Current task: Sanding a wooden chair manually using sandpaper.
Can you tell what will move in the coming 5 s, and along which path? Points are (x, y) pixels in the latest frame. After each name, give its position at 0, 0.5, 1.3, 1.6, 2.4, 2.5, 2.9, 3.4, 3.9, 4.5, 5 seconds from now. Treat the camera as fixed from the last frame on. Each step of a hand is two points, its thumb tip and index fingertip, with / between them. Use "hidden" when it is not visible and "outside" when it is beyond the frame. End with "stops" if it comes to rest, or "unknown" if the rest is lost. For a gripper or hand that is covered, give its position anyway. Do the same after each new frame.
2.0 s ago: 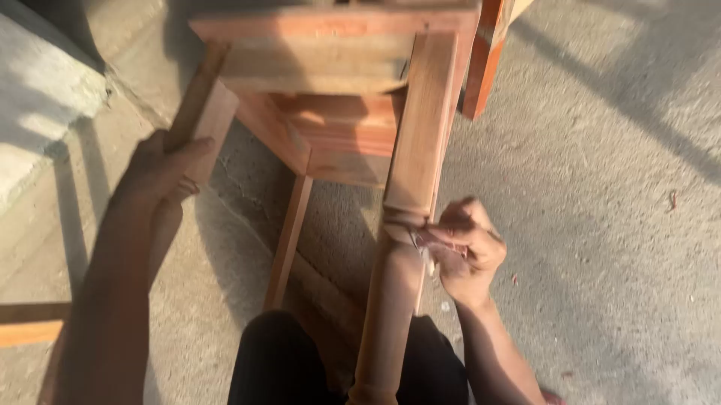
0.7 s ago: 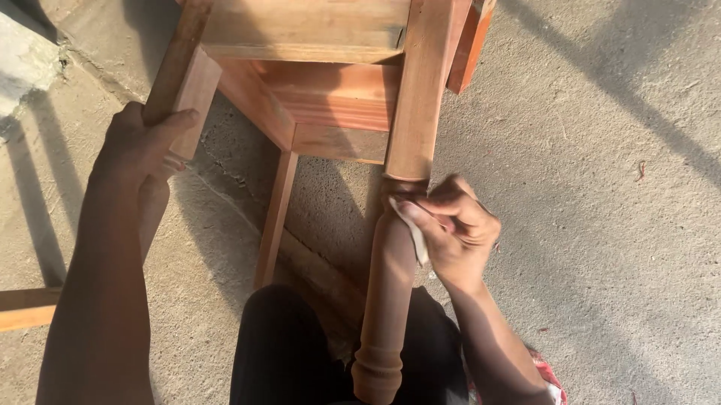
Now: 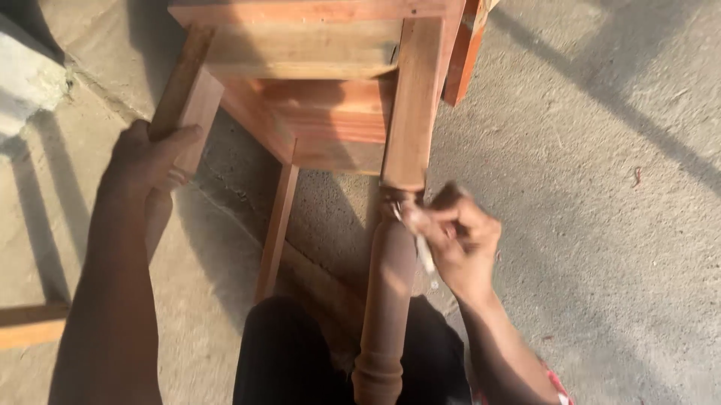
unfinished wooden chair: (324, 107) (324, 104) (326, 103) (333, 101) (327, 114) (323, 115) (312, 104) (302, 129) (306, 122) (311, 125) (331, 108)
folded piece of sandpaper: (419, 242) (419, 239) (422, 256) (427, 259) (457, 231) (459, 241) (430, 201) (417, 240) (418, 239) (433, 242) (409, 217)
left hand: (197, 126)/(172, 131) (197, 135)/(169, 142) (198, 129)/(174, 136) (207, 128)/(180, 131) (223, 141)/(193, 136) (223, 143)/(192, 138) (225, 148)/(195, 142) (207, 151)/(184, 148) (216, 151)/(188, 143) (215, 149)/(183, 145) (218, 144)/(189, 141)
right hand: (404, 215)/(420, 222) (416, 209)/(431, 222) (414, 222)/(430, 232) (424, 217)/(438, 227) (454, 210)/(459, 223) (457, 211)/(463, 221) (433, 184)/(443, 199) (407, 212)/(411, 217) (404, 218)/(415, 218) (412, 207)/(428, 214) (398, 201)/(402, 197)

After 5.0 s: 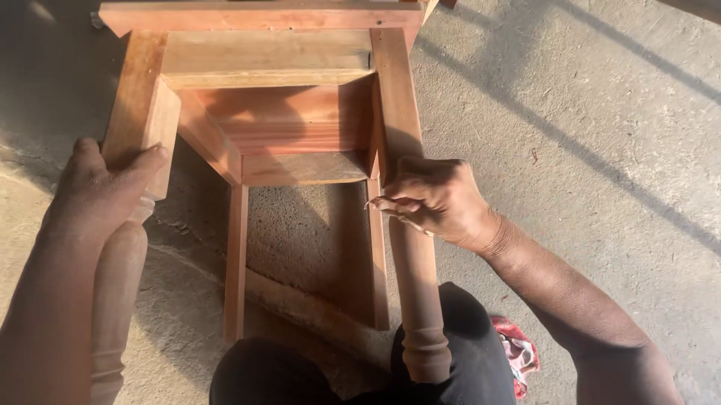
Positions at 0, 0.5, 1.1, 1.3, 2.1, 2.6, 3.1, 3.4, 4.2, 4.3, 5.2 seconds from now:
unfinished wooden chair: (293, 119) (295, 125) (297, 117) (298, 117) (282, 138) (256, 153) (247, 152) (249, 155) (239, 154) (225, 150) (256, 157)
folded piece of sandpaper: (403, 217) (420, 216) (412, 219) (406, 206) (407, 231) (391, 248) (376, 209) (377, 217) (379, 214) (365, 284) (439, 202)
left hand: (161, 153)/(106, 150) (166, 161)/(110, 159) (161, 150)/(125, 157) (166, 147)/(125, 156) (172, 161)/(119, 148) (167, 153)/(102, 136) (171, 160)/(110, 131) (177, 170)/(117, 128) (166, 169)/(131, 140) (147, 157)/(128, 134) (173, 186)/(107, 143)
right hand: (391, 204)/(395, 200) (408, 197)/(420, 199) (399, 202)/(407, 201) (395, 193)/(407, 193) (391, 209)/(399, 207) (373, 237)/(386, 241) (360, 220)/(365, 215) (371, 228)/(379, 224) (383, 219)/(384, 219) (361, 256)/(361, 251) (431, 184)/(436, 183)

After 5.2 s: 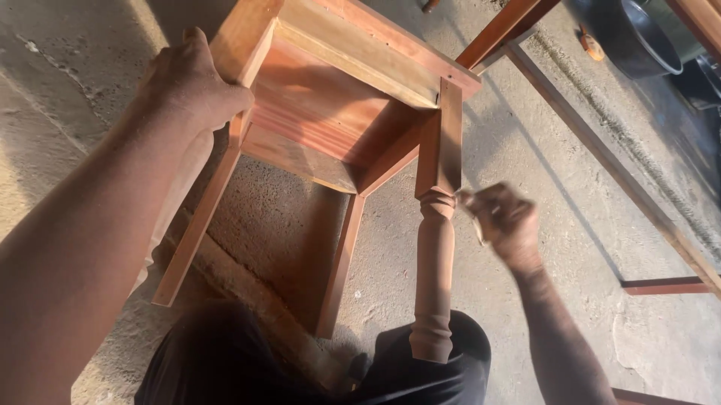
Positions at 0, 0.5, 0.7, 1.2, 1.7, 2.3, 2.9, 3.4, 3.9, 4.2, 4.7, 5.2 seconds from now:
unfinished wooden chair: (329, 115) (351, 98) (354, 95) (360, 102) (359, 103) (372, 98) (376, 98) (381, 96) (375, 97) (377, 100) (375, 99) (380, 93)
folded piece of sandpaper: (473, 216) (452, 195) (428, 202) (493, 221) (500, 202) (478, 206) (497, 210) (488, 198) (493, 209) (496, 208) (494, 217) (482, 203)
left hand: (237, 107)/(188, 33) (251, 94)/(199, 21) (253, 89)/(210, 38) (253, 100)/(213, 54) (256, 98)/(207, 53) (259, 90)/(209, 49) (261, 92)/(213, 48) (271, 87)/(220, 50) (269, 88)/(215, 51) (269, 88)/(218, 50) (270, 84)/(218, 44) (278, 75)/(229, 39)
right hand: (473, 198)/(475, 199) (444, 203)/(443, 189) (437, 224)/(433, 198) (481, 217)/(485, 211) (486, 192)/(487, 188) (466, 193)/(471, 190) (484, 202)/(483, 196) (476, 189)/(476, 179) (470, 195)/(472, 187) (471, 187)/(474, 185) (491, 199)/(493, 195) (483, 192)/(480, 188)

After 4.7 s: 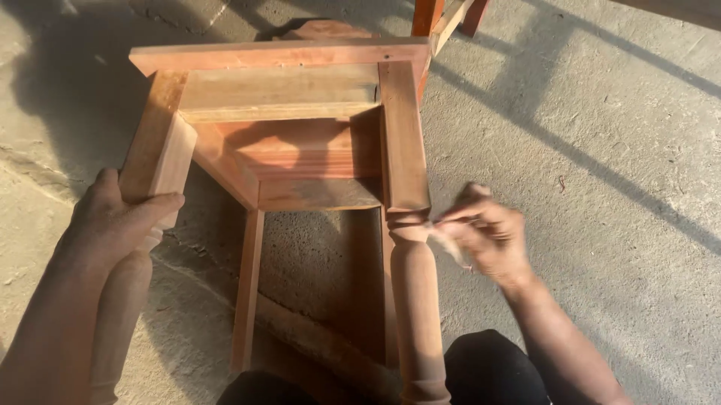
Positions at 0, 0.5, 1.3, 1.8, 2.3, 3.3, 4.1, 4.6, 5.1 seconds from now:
unfinished wooden chair: (304, 149) (307, 140) (308, 142) (309, 148) (305, 149) (304, 145) (306, 139) (314, 134) (311, 140)
folded piece of sandpaper: (448, 244) (418, 238) (441, 249) (411, 231) (381, 229) (425, 227) (440, 239) (423, 219) (402, 221)
left hand: (178, 198)/(131, 183) (175, 191)/(138, 175) (175, 194)/(141, 179) (175, 202)/(136, 182) (174, 193)/(133, 180) (177, 197)/(130, 176) (171, 185)/(148, 176) (178, 181)/(154, 171) (180, 185)/(147, 179)
right hand: (438, 223)/(440, 217) (413, 224)/(410, 220) (438, 233)/(437, 226) (422, 240)/(415, 223) (393, 231)/(390, 220) (423, 219)/(420, 218) (428, 218)/(432, 216) (435, 225)/(433, 215) (416, 215)/(411, 211)

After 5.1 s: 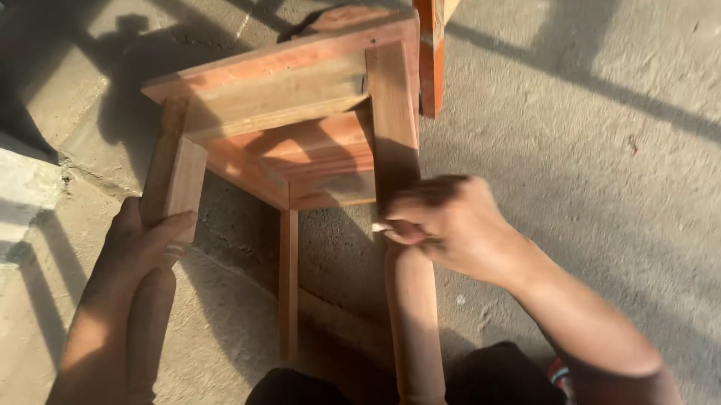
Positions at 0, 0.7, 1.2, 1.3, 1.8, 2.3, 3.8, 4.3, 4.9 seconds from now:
unfinished wooden chair: (310, 152) (305, 154) (293, 160) (285, 159) (305, 166) (163, 242) (182, 279) (169, 286) (153, 295)
folded piece of sandpaper: (389, 230) (420, 239) (464, 245) (453, 256) (434, 254) (381, 334) hidden outside (377, 402)
left hand: (191, 215)/(166, 213) (185, 217)/(161, 207) (185, 219)/(152, 213) (183, 219)/(143, 207) (189, 163)/(191, 159) (97, 348)/(121, 311) (138, 354)/(134, 307) unknown
right hand: (403, 221)/(396, 218) (405, 233)/(408, 224) (453, 236)/(453, 227) (432, 237)/(436, 231) (414, 231)/(411, 226) (405, 333)/(392, 328) (397, 326)/(411, 324) outside outside/(376, 396)

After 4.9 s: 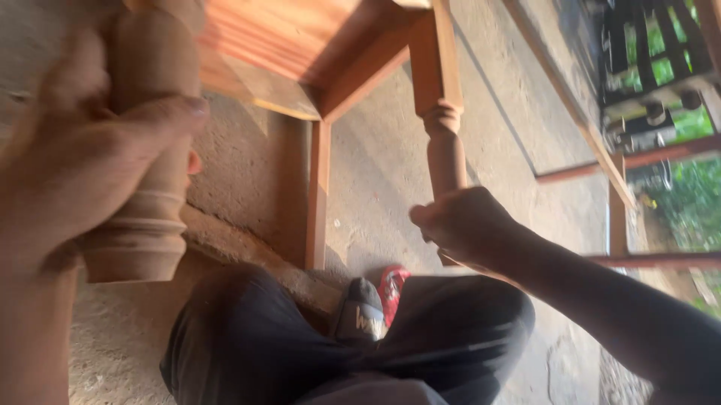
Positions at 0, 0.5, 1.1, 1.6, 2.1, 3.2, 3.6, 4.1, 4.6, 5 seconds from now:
unfinished wooden chair: (287, 36) (281, 28) (271, 32) (269, 6) outside outside outside outside outside outside
folded piece of sandpaper: (437, 225) (426, 218) (420, 229) (497, 219) (455, 190) (438, 149) (447, 158) (456, 175) (462, 191) (448, 166)
left hand: (181, 93)/(154, 26) (181, 89)/(154, 29) (158, 91)/(139, 40) (129, 103)/(128, 113) (129, 106)/(102, 37) (127, 96)/(103, 43) (131, 94)/(99, 45) (126, 103)/(92, 45) (123, 98)/(88, 34) (124, 100)/(89, 40)
right hand: (438, 236)/(441, 219) (439, 225)/(446, 216) (425, 233)/(437, 223) (489, 217)/(482, 214) (447, 170)/(441, 157) (437, 137)/(447, 143) (442, 149)/(458, 156) (452, 170)/(463, 182) (461, 170)/(460, 174) (442, 173)/(450, 170)

